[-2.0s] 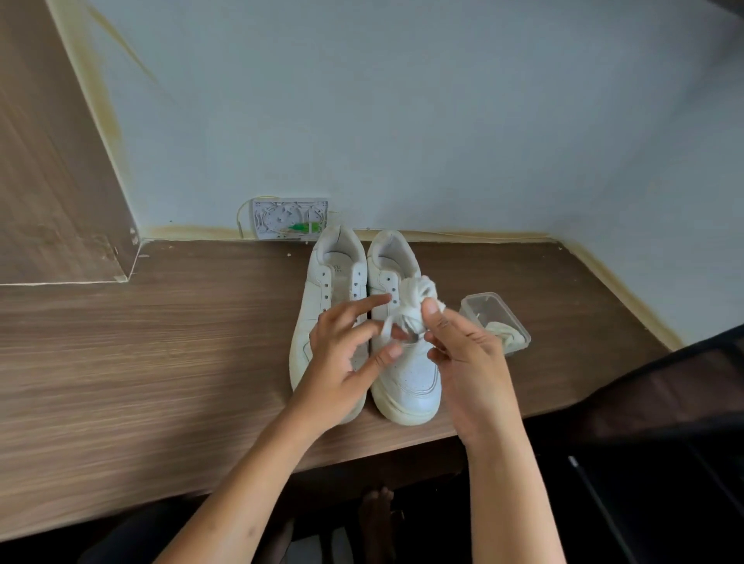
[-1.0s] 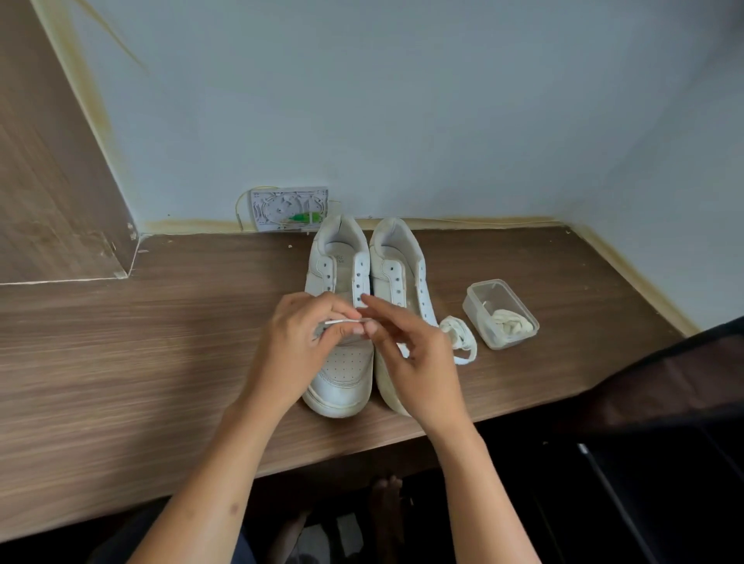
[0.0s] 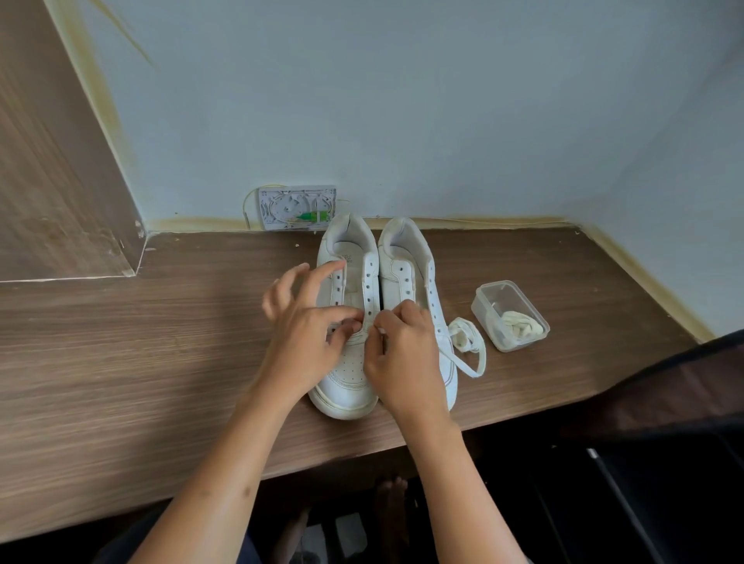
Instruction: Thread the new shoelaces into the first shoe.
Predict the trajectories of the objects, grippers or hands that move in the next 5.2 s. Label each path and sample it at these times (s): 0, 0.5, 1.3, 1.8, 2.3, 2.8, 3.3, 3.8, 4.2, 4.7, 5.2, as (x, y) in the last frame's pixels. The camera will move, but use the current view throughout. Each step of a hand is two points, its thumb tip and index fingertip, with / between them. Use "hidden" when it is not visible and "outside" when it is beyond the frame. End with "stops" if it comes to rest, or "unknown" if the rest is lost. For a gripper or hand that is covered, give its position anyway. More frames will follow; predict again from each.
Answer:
white flat shoelace: (465, 342) (464, 342) (471, 343) (465, 339) (461, 339) (461, 340) (465, 340) (390, 333) (393, 327) (349, 332) (392, 334)
left hand: (357, 329)/(363, 323) (359, 329)/(366, 325) (307, 320)/(322, 310) (320, 307)/(343, 296) (321, 331)/(332, 313) (322, 335)/(332, 313) (332, 336)/(334, 329) (294, 298)/(300, 305) (312, 311)/(307, 302) (198, 275)/(200, 277) (327, 331)/(321, 331)
right hand: (381, 332)/(377, 339) (368, 330)/(366, 327) (351, 335)/(391, 301) (355, 316)/(349, 304) (356, 329)/(344, 324) (349, 321)/(338, 318) (339, 349)/(406, 290) (336, 352)/(452, 295) (339, 352)/(464, 299) stops

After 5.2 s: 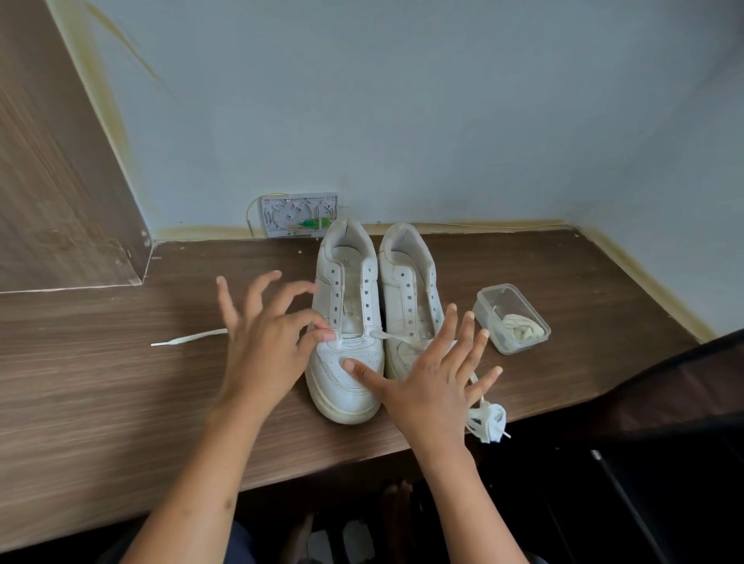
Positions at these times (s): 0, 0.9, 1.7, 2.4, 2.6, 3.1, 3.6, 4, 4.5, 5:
white flat shoelace: (395, 338) (349, 337) (347, 337) (355, 340) (347, 358) hidden hidden hidden hidden hidden
left hand: (331, 336)/(325, 337) (235, 278)/(232, 281) (246, 287)/(239, 298) (292, 307)/(307, 344) (274, 249)/(298, 296) unknown
right hand: (343, 359)/(462, 306) (344, 359)/(455, 307) (346, 358)/(446, 309) (415, 322)/(401, 354) (436, 294)/(408, 324) unknown

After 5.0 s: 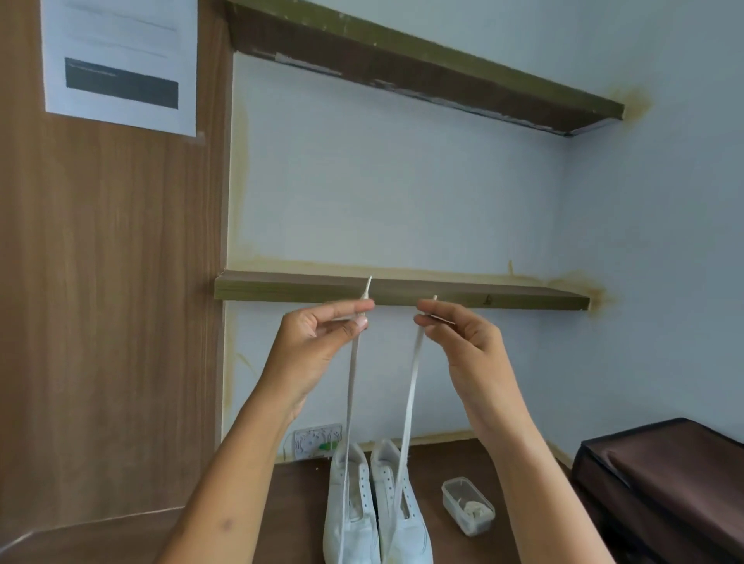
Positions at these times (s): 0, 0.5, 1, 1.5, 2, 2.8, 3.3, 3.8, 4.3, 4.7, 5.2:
white flat shoelace: (350, 413) (352, 531) outside (360, 523) (350, 364) (352, 360) (352, 510) (358, 523) (350, 531) outside outside
left hand: (366, 322)/(372, 302) (329, 487)/(335, 472) (366, 527)/(339, 491) (349, 456)/(353, 447) (363, 241)/(359, 226) (360, 212)/(357, 204) (342, 323)/(345, 321) (324, 473)/(336, 470) (336, 525)/(337, 529) (332, 506)/(333, 516) (344, 508)/(345, 505)
right hand: (429, 325)/(416, 302) (395, 481)/(399, 459) (375, 512)/(374, 525) (403, 449)/(390, 440) (401, 237)/(407, 233) (420, 196)/(419, 197) (406, 340)/(408, 342) (392, 475)/(383, 475) (363, 511)/(358, 508) (361, 512)/(355, 507) (351, 508)/(348, 500)

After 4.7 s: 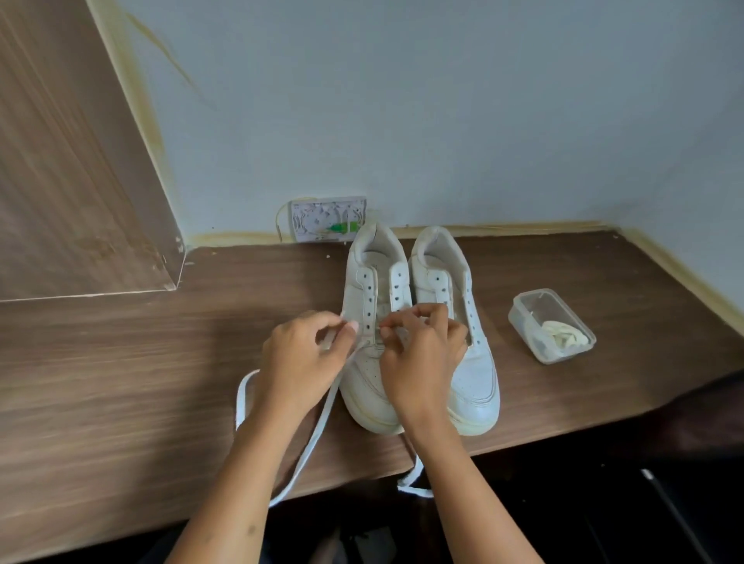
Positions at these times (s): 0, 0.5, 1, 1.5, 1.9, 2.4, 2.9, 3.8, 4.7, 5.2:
white flat shoelace: (325, 413) (324, 416) (350, 354) (353, 355) (349, 362) (345, 365) (342, 367) (341, 366) (315, 403) (321, 390)
left hand: (350, 323)/(350, 337) (368, 328)/(370, 323) (268, 297)/(262, 292) (261, 286)/(260, 283) (369, 327)/(360, 331) (348, 314)/(343, 308) (261, 293)/(259, 290) (312, 327)/(317, 327) (359, 358)/(360, 358) (316, 322)/(317, 325)
right hand: (394, 332)/(385, 324) (379, 327)/(375, 314) (371, 368)/(499, 321) (372, 368)/(498, 322) (372, 368)/(489, 322) (372, 368)/(487, 321) (373, 368)/(486, 323) (371, 367)/(478, 323) (338, 362)/(336, 335) (386, 352)/(374, 335)

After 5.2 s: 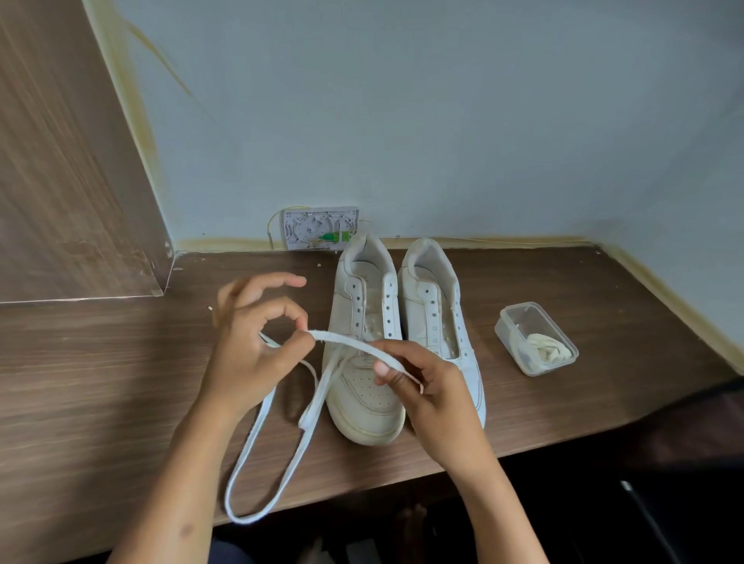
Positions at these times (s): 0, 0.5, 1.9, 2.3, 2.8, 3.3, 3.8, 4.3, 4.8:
white flat shoelace: (309, 401) (321, 387) (275, 370) (275, 368) (330, 370) (337, 366) (340, 366) (352, 358) (367, 345)
left hand: (306, 333)/(308, 336) (315, 343)/(305, 347) (352, 353)/(367, 350) (365, 345)/(378, 344) (329, 318)/(330, 316) (347, 350)/(347, 348) (344, 346)/(352, 344) (343, 347)/(351, 345) (335, 372)/(349, 341)
right hand: (376, 364)/(364, 346) (409, 358)/(389, 345) (384, 335)/(406, 316) (394, 338)/(386, 337) (494, 338)/(494, 330) (474, 337)/(470, 330) (436, 335)/(431, 330) (403, 340)/(405, 339) (406, 339)/(414, 320)

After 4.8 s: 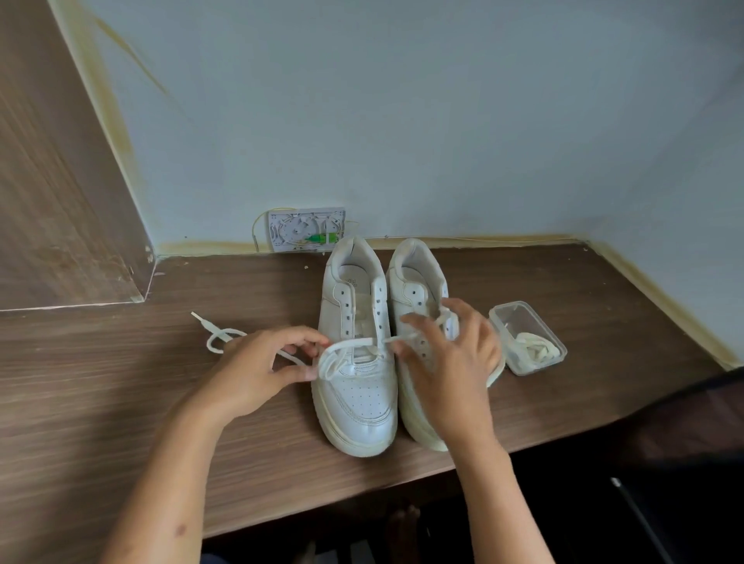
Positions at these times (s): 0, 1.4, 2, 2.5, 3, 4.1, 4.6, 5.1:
white flat shoelace: (355, 349) (361, 351) (361, 353) (367, 349) (398, 350) (388, 356) (369, 349) (367, 356)
left hand: (322, 377)/(336, 345) (321, 327)/(315, 339) (329, 344)/(348, 345) (297, 305)/(304, 303) (386, 350)/(391, 331) (388, 358)/(390, 335) (342, 334)/(334, 330) (364, 325)/(368, 322)
right hand: (394, 342)/(402, 322) (396, 341)/(399, 346) (376, 356)/(373, 343) (392, 338)/(379, 356) (384, 355)/(377, 349) (385, 352)/(382, 353) (395, 347)/(387, 344) (380, 326)/(397, 301)

